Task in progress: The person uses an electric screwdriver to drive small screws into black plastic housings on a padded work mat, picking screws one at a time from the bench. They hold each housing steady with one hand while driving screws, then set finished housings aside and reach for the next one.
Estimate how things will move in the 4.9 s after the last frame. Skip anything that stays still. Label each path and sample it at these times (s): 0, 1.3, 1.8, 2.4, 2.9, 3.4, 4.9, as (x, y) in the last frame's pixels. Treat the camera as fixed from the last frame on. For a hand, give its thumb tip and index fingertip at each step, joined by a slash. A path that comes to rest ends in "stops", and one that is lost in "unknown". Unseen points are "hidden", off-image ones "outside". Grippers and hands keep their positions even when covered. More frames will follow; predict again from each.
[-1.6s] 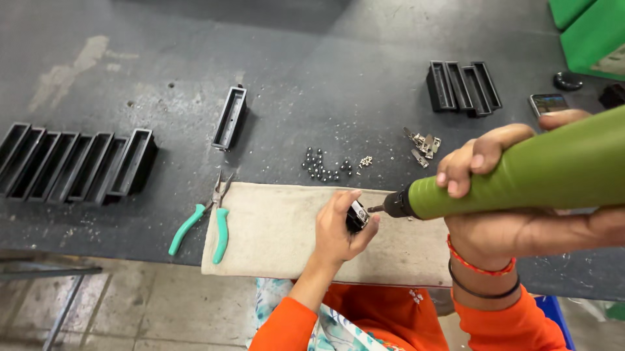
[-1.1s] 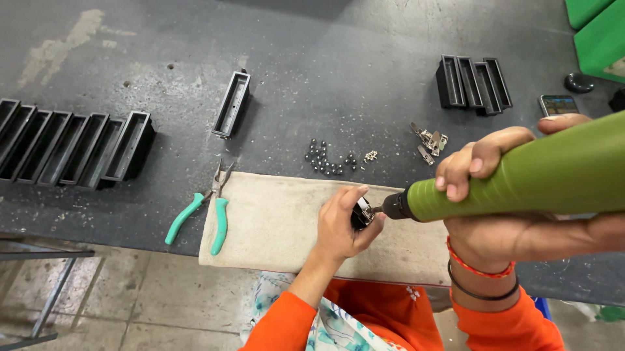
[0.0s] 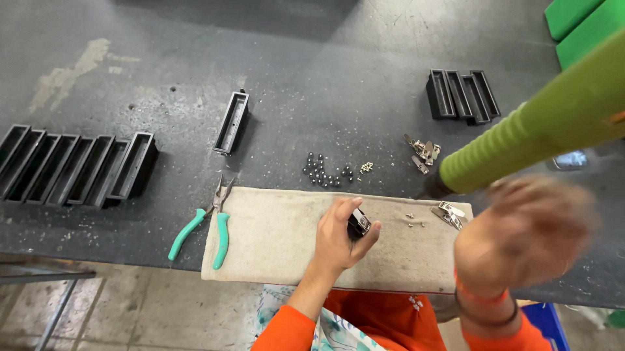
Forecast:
green electric screwdriver: (542, 127) (542, 127) (542, 127) (542, 127) (542, 127) (542, 127) (488, 192)
black plastic housing: (356, 225) (348, 239) (348, 240) (325, 240) (326, 243) (339, 243) (350, 232)
metal spring clip: (361, 219) hidden (356, 235) (396, 238) (401, 229) (403, 248) (377, 238)
left hand: (378, 223)/(356, 198) (377, 244)/(352, 212) (371, 243)/(351, 213) (395, 253)/(404, 206) (356, 237)/(330, 215) (364, 240)/(341, 216) (373, 233)/(350, 208)
right hand: (455, 209)/(471, 177) (369, 253)/(373, 238) (383, 253)/(384, 242) (410, 230)/(397, 226) (427, 234)/(425, 222) (388, 251)/(393, 244) (424, 203)/(432, 190)

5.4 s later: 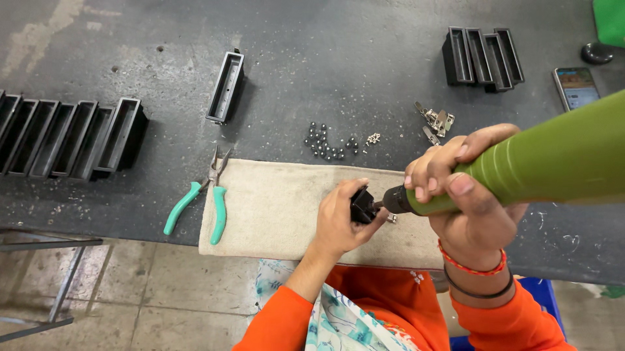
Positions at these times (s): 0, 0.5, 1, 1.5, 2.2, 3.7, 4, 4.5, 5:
green electric screwdriver: (532, 164) (521, 166) (510, 147) (570, 157) (580, 164) stops
black plastic housing: (361, 208) (362, 206) (362, 203) (345, 241) (358, 200) (363, 207) stops
metal spring clip: (391, 217) (391, 217) (391, 217) (391, 217) (394, 215) (396, 206) (375, 201) (369, 199) (369, 198)
left hand: (388, 211)/(365, 179) (387, 210)/(364, 179) (387, 206)/(363, 178) (445, 290)/(423, 280) (388, 197)/(361, 170) (385, 208)/(366, 179) (374, 212)/(364, 179) (379, 206)/(360, 171) (387, 197)/(371, 175)
right hand: (465, 178)/(469, 166) (465, 180)/(472, 158) (460, 165)/(462, 143) outside/(577, 134) (408, 223)/(410, 207) (393, 227)/(402, 205) (375, 221)/(383, 201) (370, 219)/(377, 200) (408, 178)/(408, 165)

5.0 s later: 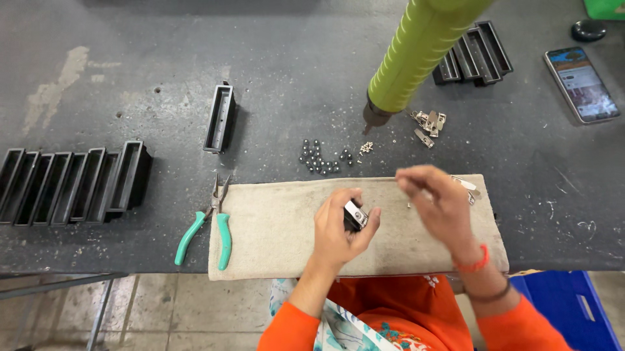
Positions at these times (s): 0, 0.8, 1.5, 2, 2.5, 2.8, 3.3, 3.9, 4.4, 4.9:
green electric screwdriver: (420, 44) (420, 44) (420, 44) (420, 44) (420, 44) (420, 44) (420, 44) (523, 55) (523, 161) (506, 166)
metal spring clip: (356, 214) (349, 218) (349, 214) (343, 213) (341, 213) (341, 213) (348, 215) (352, 217) (350, 213) (350, 212)
small silver screw: hidden (369, 149) (391, 179) (356, 212) (357, 212) (357, 212) (357, 216) (358, 216) (360, 213) (360, 210)
right hand: (398, 186)/(397, 174) (375, 153)/(375, 149) (394, 184)/(396, 177) (366, 222)/(362, 211) (372, 227)/(360, 213) (372, 223)/(361, 211) (530, 214)/(563, 181) (541, 45)/outside (491, 158)/(514, 125) (458, 171)/(479, 138)

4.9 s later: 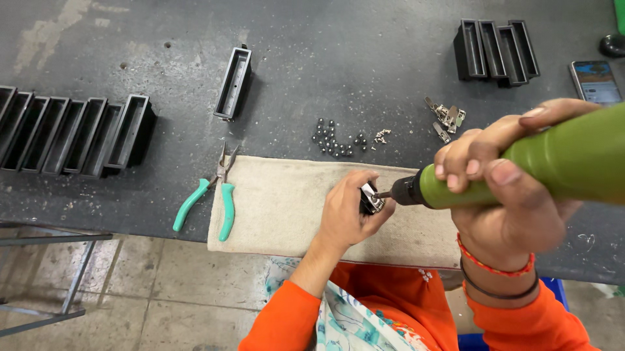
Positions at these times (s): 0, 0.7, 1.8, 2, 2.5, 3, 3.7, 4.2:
green electric screwdriver: (537, 168) (518, 166) (577, 126) outside outside outside outside (584, 183)
black plastic housing: (369, 201) (370, 197) (371, 199) (372, 199) (388, 218) (358, 192) (379, 202) (386, 203)
metal spring clip: (373, 196) (374, 192) (380, 194) (379, 192) (399, 211) (363, 189) (385, 199) (392, 199)
small silver screw: (374, 197) (377, 196) (381, 196) (381, 196) (373, 194) (366, 192) (386, 202) (394, 202)
left hand: (394, 201)/(374, 175) (395, 199)/(374, 171) (398, 201)/(370, 165) (397, 196)/(373, 169) (406, 228)/(383, 176) (382, 195)/(360, 166) (402, 206)/(383, 176) (412, 208)/(389, 175)
right hand: (505, 164)/(531, 133) (487, 170)/(520, 142) (518, 158)/(557, 97) (538, 197)/(576, 184) (404, 237)/(416, 226) (503, 10)/outside outside outside/(615, 164)

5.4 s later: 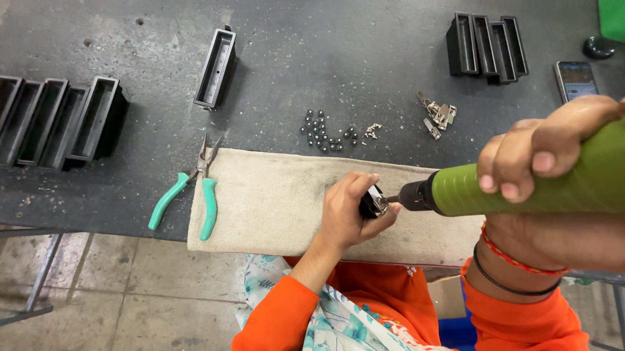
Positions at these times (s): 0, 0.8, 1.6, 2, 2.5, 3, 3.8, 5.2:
green electric screwdriver: (542, 180) (503, 202) outside stops
black plastic housing: (372, 204) (363, 190) (392, 209) (412, 223) (268, 83) (232, 59) (275, 85) (275, 85)
metal spring clip: (378, 199) (382, 197) (392, 195) (399, 198) (279, 56) hidden hidden hidden
small silver screw: (381, 201) (385, 200) (394, 199) hidden hidden hidden hidden hidden
left hand: (398, 204)/(373, 175) (400, 207)/(379, 173) (406, 203)/(375, 163) (405, 217)/(393, 174) (291, 72)/(257, 34) (246, 46)/(226, 28) (366, 229)/(361, 223) unknown
right hand: outside/(567, 160) (609, 229)/(591, 233) (499, 233)/(526, 218) (409, 230)/(418, 216) (416, 187)/(421, 172) (400, 180)/(412, 171) (400, 218)/(406, 216) outside

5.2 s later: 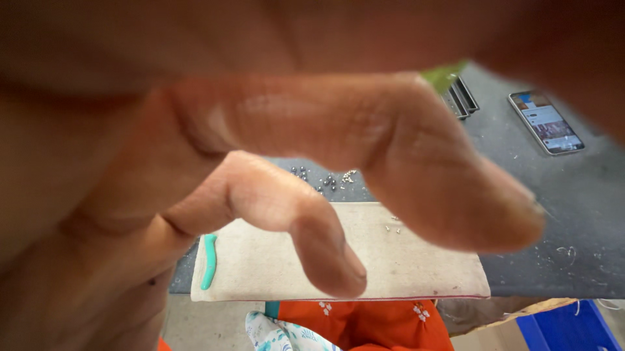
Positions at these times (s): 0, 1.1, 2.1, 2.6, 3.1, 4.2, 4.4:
black plastic housing: (411, 91) (411, 91) (411, 91) (411, 91) (411, 91) (405, 107) (389, 115)
left hand: (17, 189)/(120, 89) (40, 152)/(188, 51) (345, 287)/(337, 277) unknown
right hand: (186, 38)/(177, 34) (352, 28)/(333, 25) (482, 242)/(484, 240) (475, 280)/(483, 276) (454, 315)/(467, 305) (473, 218)/(474, 219) (477, 215)/(479, 215)

